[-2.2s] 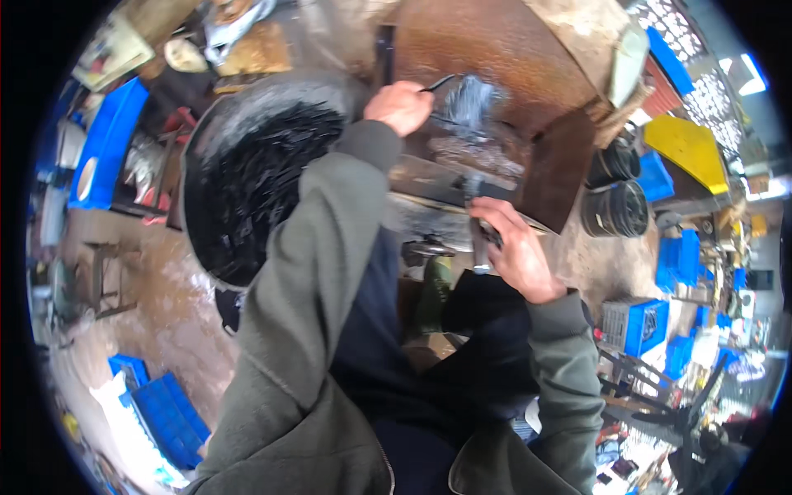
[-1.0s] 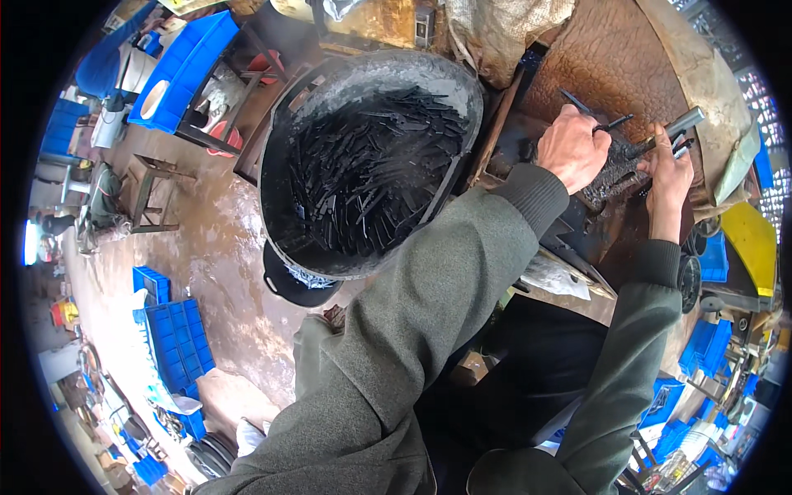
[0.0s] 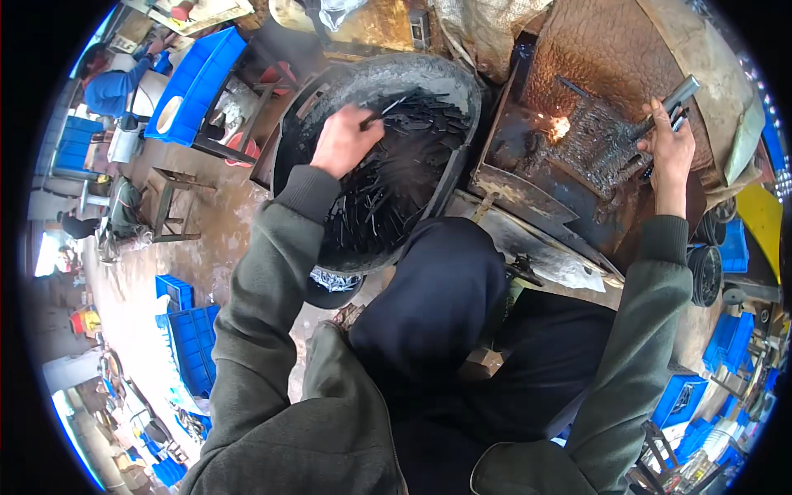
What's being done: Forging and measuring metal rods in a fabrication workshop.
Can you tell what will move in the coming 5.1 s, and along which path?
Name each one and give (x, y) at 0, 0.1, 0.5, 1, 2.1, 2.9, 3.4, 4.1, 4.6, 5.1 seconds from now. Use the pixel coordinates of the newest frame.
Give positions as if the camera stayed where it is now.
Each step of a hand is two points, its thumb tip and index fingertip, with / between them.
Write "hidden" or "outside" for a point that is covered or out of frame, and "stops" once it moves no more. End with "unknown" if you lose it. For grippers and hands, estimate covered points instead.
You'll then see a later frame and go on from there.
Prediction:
thin dark metal strip: (385, 111) (374, 132) (376, 107) (382, 66) (615, 104) (626, 118) (622, 109) (631, 116) stops
thin dark metal strip: hidden hidden hidden (380, 73) (611, 110) (630, 122) (625, 113) (633, 120) stops
left hand: (384, 129)/(377, 122) (370, 150)/(364, 139) (376, 160)/(369, 149) (389, 87)/(388, 82) (612, 124)/(614, 132) (618, 127)/(607, 142) (609, 113)/(603, 129) (624, 124)/(609, 135) stops
right hand: (656, 102)/(656, 103) (656, 103)/(656, 104) (656, 103)/(658, 103) (660, 108)/(659, 106) (650, 100)/(653, 103) (653, 101)/(655, 104) (651, 99)/(652, 103) (656, 101)/(656, 119) (656, 104)/(656, 115) (655, 104)/(656, 112)

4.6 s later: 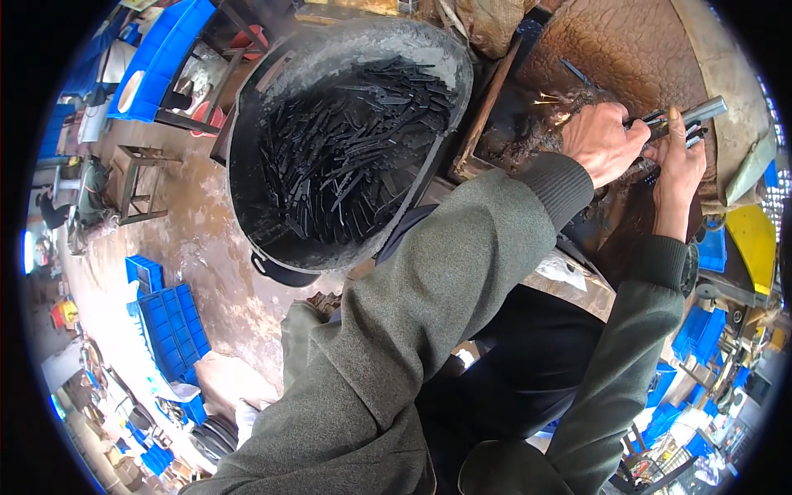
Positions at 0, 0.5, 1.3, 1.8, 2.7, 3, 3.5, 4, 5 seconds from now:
metal press lever with hinged plate: (681, 119) (684, 120) (690, 159) (569, 307) (570, 300) (570, 300) (570, 300) (570, 300) (647, 253)
bunch of black metal strips: (688, 137) (687, 137) (677, 176) (565, 279) (649, 213) (654, 220) (654, 245) stops
thin dark metal strip: (575, 73) (575, 73) hidden hidden (634, 158) (627, 175) (641, 205) hidden hidden
thin dark metal strip: (645, 119) (645, 118) (648, 102) (620, 141) (638, 145) (617, 125) (590, 160) hidden hidden
thin dark metal strip: (647, 123) (647, 122) (642, 101) (614, 140) (629, 142) (611, 125) (584, 150) (584, 132) (608, 87)
left hand: (639, 128)/(617, 134) (640, 131)/(619, 135) (633, 120)/(616, 120) (603, 145)/(590, 134) (624, 165)/(614, 171) (606, 145)/(598, 154) (569, 150)/(570, 148) (570, 134)/(565, 127) (596, 92)/(586, 89)
right hand: (671, 111)/(668, 120) (671, 111)/(668, 117) (667, 142)/(664, 141) (564, 275)/(569, 259) (656, 184)/(647, 174) (653, 188)/(649, 182) (683, 212)/(668, 207) (678, 218)/(662, 217) (619, 228)/(632, 208)

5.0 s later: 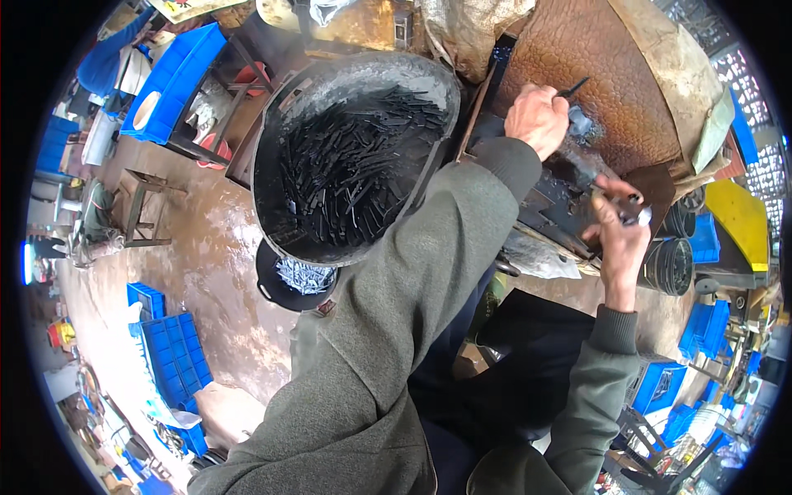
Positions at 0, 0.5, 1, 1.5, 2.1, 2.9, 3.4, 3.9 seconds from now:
metal press lever with hinged plate: (619, 208) (639, 110) (639, 103) stops
bunch of black metal strips: (626, 213) (646, 131) (639, 126) stops
thin dark metal strip: (569, 90) (591, 105) (565, 91) stops
left hand: (559, 96)/(552, 96) (579, 107)/(568, 117) (557, 98)/(548, 101) stops
right hand: (594, 200)/(603, 182) (627, 105)/(625, 106) (623, 99)/(628, 100) stops

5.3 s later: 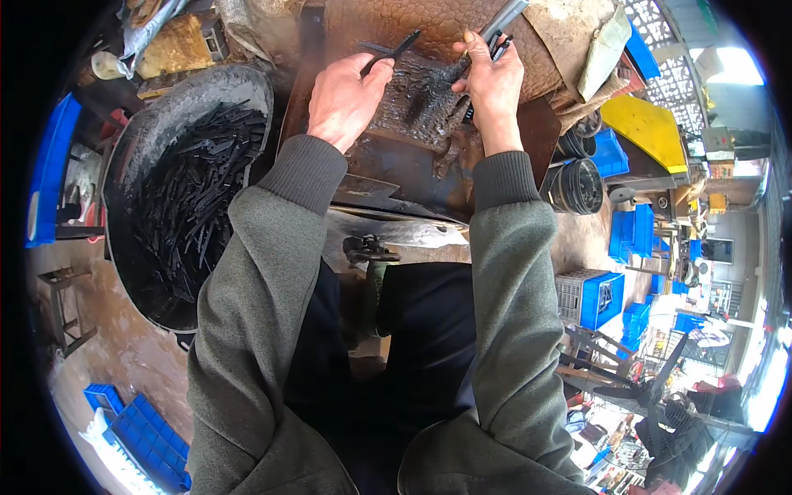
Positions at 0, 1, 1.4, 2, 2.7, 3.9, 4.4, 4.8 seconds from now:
metal press lever with hinged plate: (488, 35) (488, 34) (488, 36) (456, 222) (425, 264) stops
bunch of black metal strips: (493, 58) (491, 59) (490, 55) (448, 202) (488, 179) (495, 169) (506, 173) (485, 202)
thin dark metal strip: (372, 47) (372, 47) hidden hidden (482, 149) (469, 145) hidden hidden
thin dark metal strip: (397, 51) (400, 52) (410, 50) (413, 65) (403, 115) (409, 122) (387, 127) (351, 136)
left hand: (388, 62)/(379, 67) (389, 66)/(380, 69) (400, 64)/(388, 62) (405, 82)/(397, 83) (388, 117)/(384, 111) (384, 124)/(391, 118) (395, 122)/(395, 113) (596, 277)/(578, 258)
right hand: (468, 33)/(471, 38) (468, 33)/(470, 39) (467, 34)/(469, 37) (428, 212)/(428, 186) (467, 154)/(457, 151) (503, 124)/(487, 132) (521, 131)/(507, 137) (459, 223)/(461, 226)

